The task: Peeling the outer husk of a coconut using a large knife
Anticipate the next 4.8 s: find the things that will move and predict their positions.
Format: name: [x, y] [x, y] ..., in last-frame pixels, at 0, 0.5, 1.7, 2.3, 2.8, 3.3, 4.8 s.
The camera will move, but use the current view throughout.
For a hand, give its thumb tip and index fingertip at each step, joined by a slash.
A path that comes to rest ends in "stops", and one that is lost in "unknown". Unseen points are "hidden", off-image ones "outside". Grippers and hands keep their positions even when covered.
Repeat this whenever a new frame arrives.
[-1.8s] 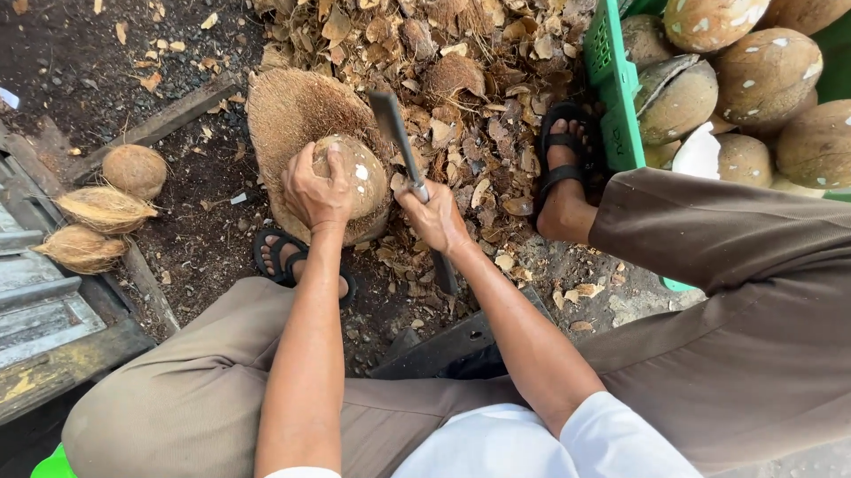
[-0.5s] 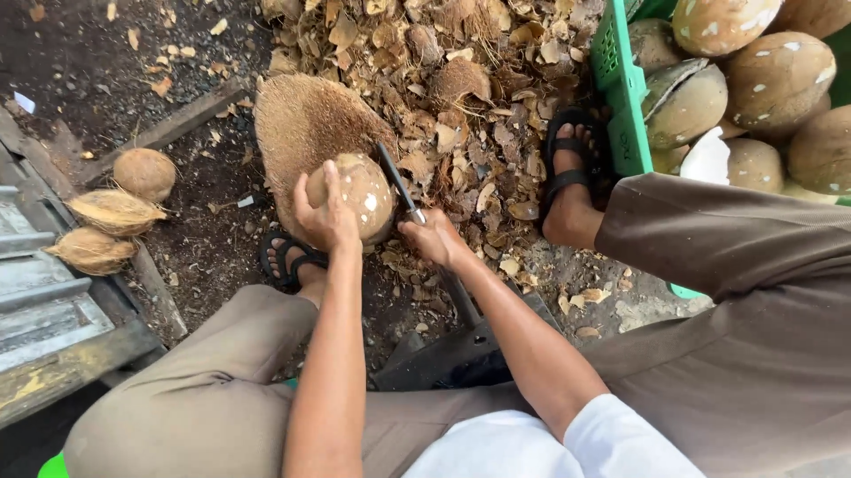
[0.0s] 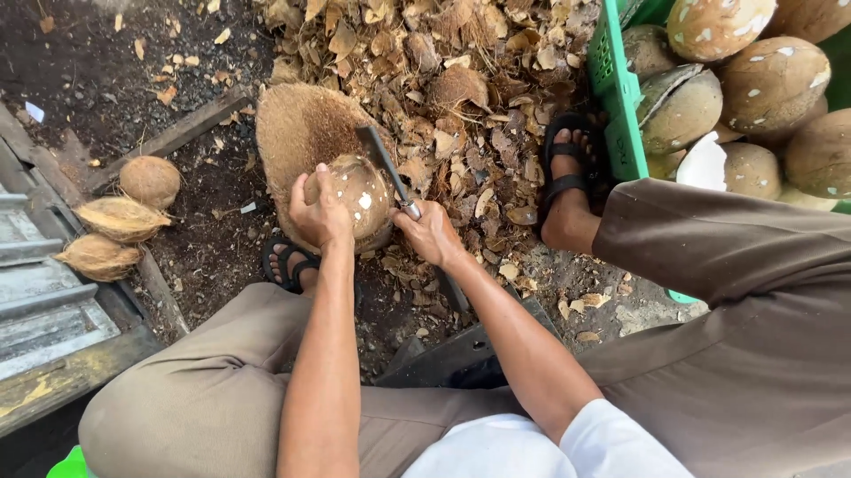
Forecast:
brown coconut with white spots: [352, 198] [353, 195] [348, 189] [363, 182] stops
large knife with wooden handle: [411, 211] [414, 199] [422, 217] [427, 201] [420, 208] [432, 195] [433, 187]
left hand: [324, 163]/[308, 172] [328, 160]/[313, 167] [349, 160]/[316, 148] [352, 141]/[338, 140] [356, 141]/[322, 150] [375, 174]/[332, 146] [364, 166]/[337, 141]
right hand: [393, 218]/[407, 234] [392, 199]/[400, 220] [410, 227]/[417, 237] [408, 204]/[416, 221] [406, 216]/[417, 229] [413, 193]/[422, 213] [412, 189]/[422, 209]

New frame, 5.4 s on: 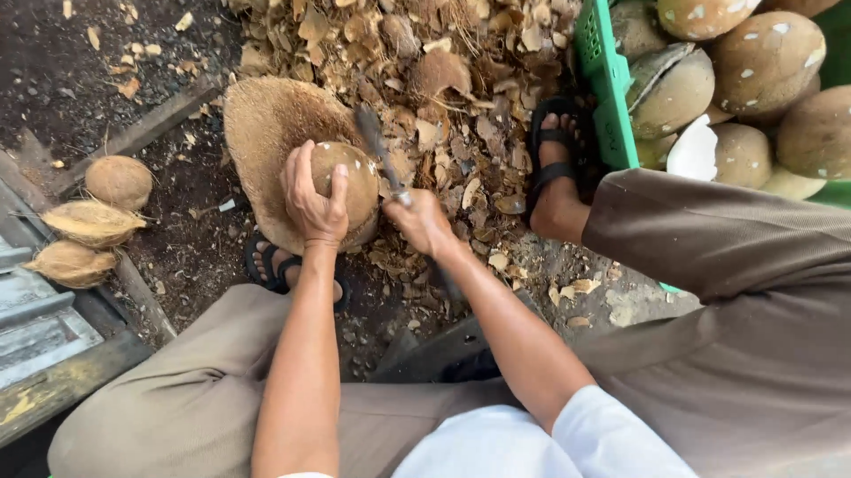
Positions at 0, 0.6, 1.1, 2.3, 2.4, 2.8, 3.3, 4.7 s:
large knife with wooden handle: [403, 198] [410, 196] [413, 180] [401, 190] [404, 193] [407, 194] [402, 195] [401, 196]
left hand: [340, 167]/[311, 140] [339, 170]/[310, 141] [342, 170]/[312, 141] [346, 174]/[314, 143] [344, 175]/[313, 143] [346, 172]/[313, 143] [352, 172]/[295, 152] [320, 157]/[309, 148]
right hand: [390, 204]/[392, 219] [394, 204]/[402, 223] [390, 184]/[397, 205] [381, 193]/[390, 211] [388, 202]/[398, 219] [389, 192]/[395, 213] [396, 211]/[398, 224] [381, 194]/[394, 216]

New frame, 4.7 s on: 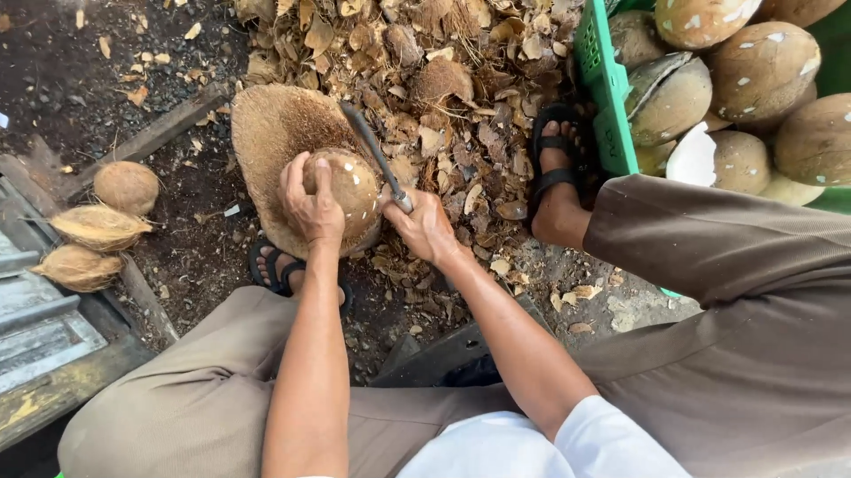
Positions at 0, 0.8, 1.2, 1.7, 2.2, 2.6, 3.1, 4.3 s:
large knife with wooden handle: [402, 202] [413, 205] [412, 207] [414, 195] [401, 216] [410, 219] [407, 216] [423, 217]
left hand: [323, 163]/[311, 154] [321, 164]/[308, 153] [320, 168]/[306, 157] [320, 170]/[306, 161] [321, 167]/[303, 158] [313, 174]/[302, 166] stops
right hand: [383, 199]/[395, 221] [389, 201]/[401, 231] [390, 211]/[397, 233] [391, 200]/[402, 219] [386, 220]/[395, 237] [397, 237]/[411, 247] [388, 223]/[399, 242] [404, 214]/[415, 216]

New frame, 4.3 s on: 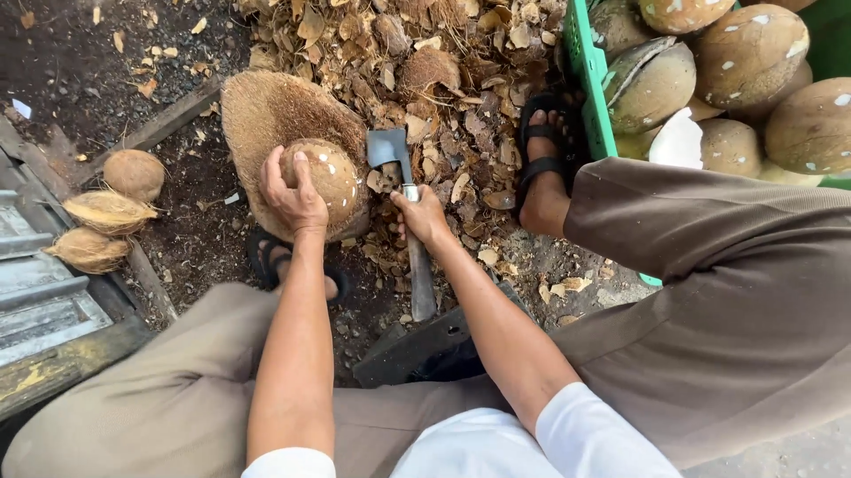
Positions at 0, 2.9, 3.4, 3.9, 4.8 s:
large knife with wooden handle: [411, 199] [430, 197] [430, 197] [430, 197] [433, 190]
left hand: [299, 155]/[286, 147] [337, 153]/[301, 139] [341, 154]/[303, 140] [328, 159]/[301, 142] [302, 153]/[292, 146]

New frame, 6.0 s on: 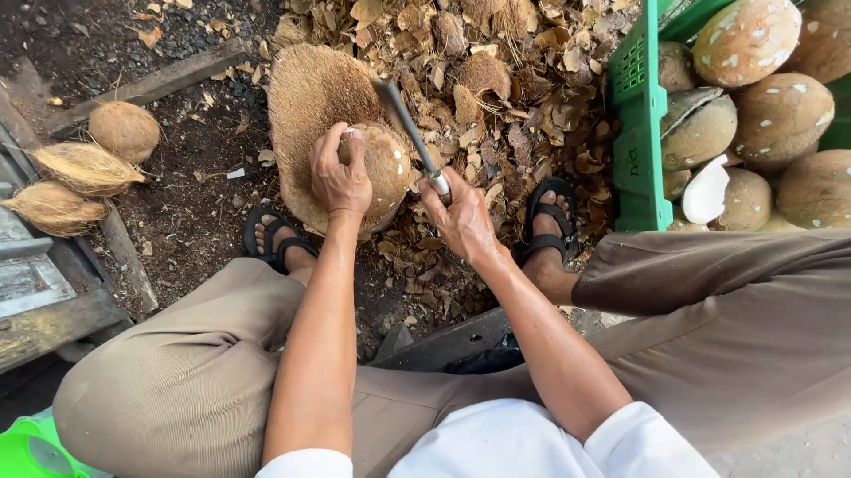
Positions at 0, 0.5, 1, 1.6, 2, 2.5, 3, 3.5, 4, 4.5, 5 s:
brown coconut with white spots: [368, 169] [373, 166] [377, 169] [380, 177] [366, 170] [364, 173] [360, 163] [359, 173] [358, 171] [361, 174] [361, 190]
large knife with wooden handle: [439, 185] [444, 176] [450, 190] [447, 200] [433, 192] [434, 188] [441, 173] [440, 194] [432, 196] [445, 188] [431, 198]
left hand: [356, 135]/[349, 127] [363, 136]/[352, 126] [369, 136]/[360, 124] [387, 143]/[350, 123] [359, 132]/[343, 126] [356, 136]/[341, 128] [351, 140]/[338, 133] [349, 136]/[335, 143] [348, 137]/[328, 143] [386, 158]/[316, 128] [402, 186]/[330, 142]
right hand: [423, 183]/[429, 200] [424, 176]/[429, 195] [440, 177]/[439, 195] [431, 194]/[438, 211] [418, 197]/[426, 211] [418, 188]/[424, 204] [426, 189]/[429, 202] [424, 194]/[428, 210] [419, 207]/[426, 222] [430, 195]/[435, 210] [415, 202]/[426, 218]

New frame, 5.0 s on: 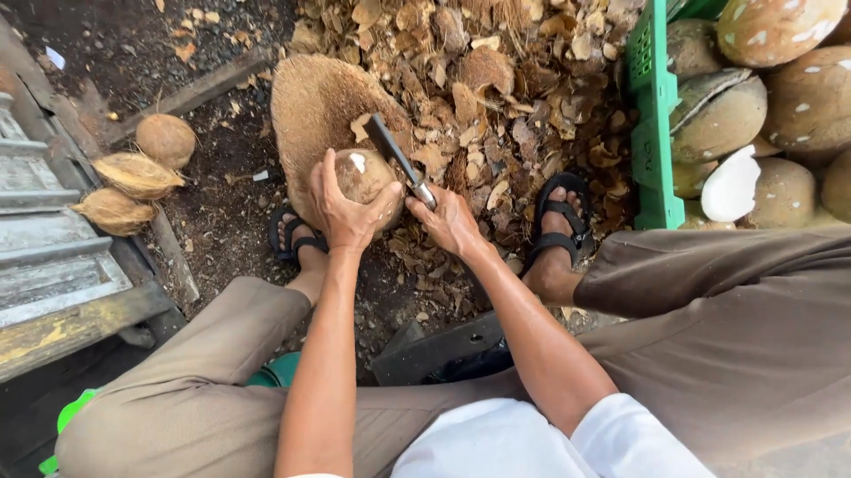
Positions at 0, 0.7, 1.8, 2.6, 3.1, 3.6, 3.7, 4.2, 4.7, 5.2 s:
brown coconut with white spots: [356, 190] [328, 197] [353, 183] [356, 185] [355, 188] [348, 185] [354, 182] [352, 169] [354, 167] [349, 179]
large knife with wooden handle: [424, 197] [411, 210] [432, 198] [427, 197] [434, 207] [440, 186] [441, 183] [432, 195] [425, 185] [433, 187]
left hand: [395, 185]/[326, 144] [343, 193]/[272, 169] [362, 154]/[321, 150] [368, 149]/[320, 148] [392, 160]/[304, 148] [354, 171]/[308, 147] [363, 160]/[320, 145] [336, 133]/[321, 151] [347, 133]/[329, 151] [332, 151]/[313, 164]
right hand: [408, 200]/[420, 216] [394, 214]/[406, 230] [414, 196]/[420, 217] [415, 203]/[423, 217] [416, 212]/[426, 228] [421, 187]/[428, 204] [423, 185]/[430, 203] [416, 195]/[424, 215] [407, 181]/[414, 201] [413, 189]/[422, 209]

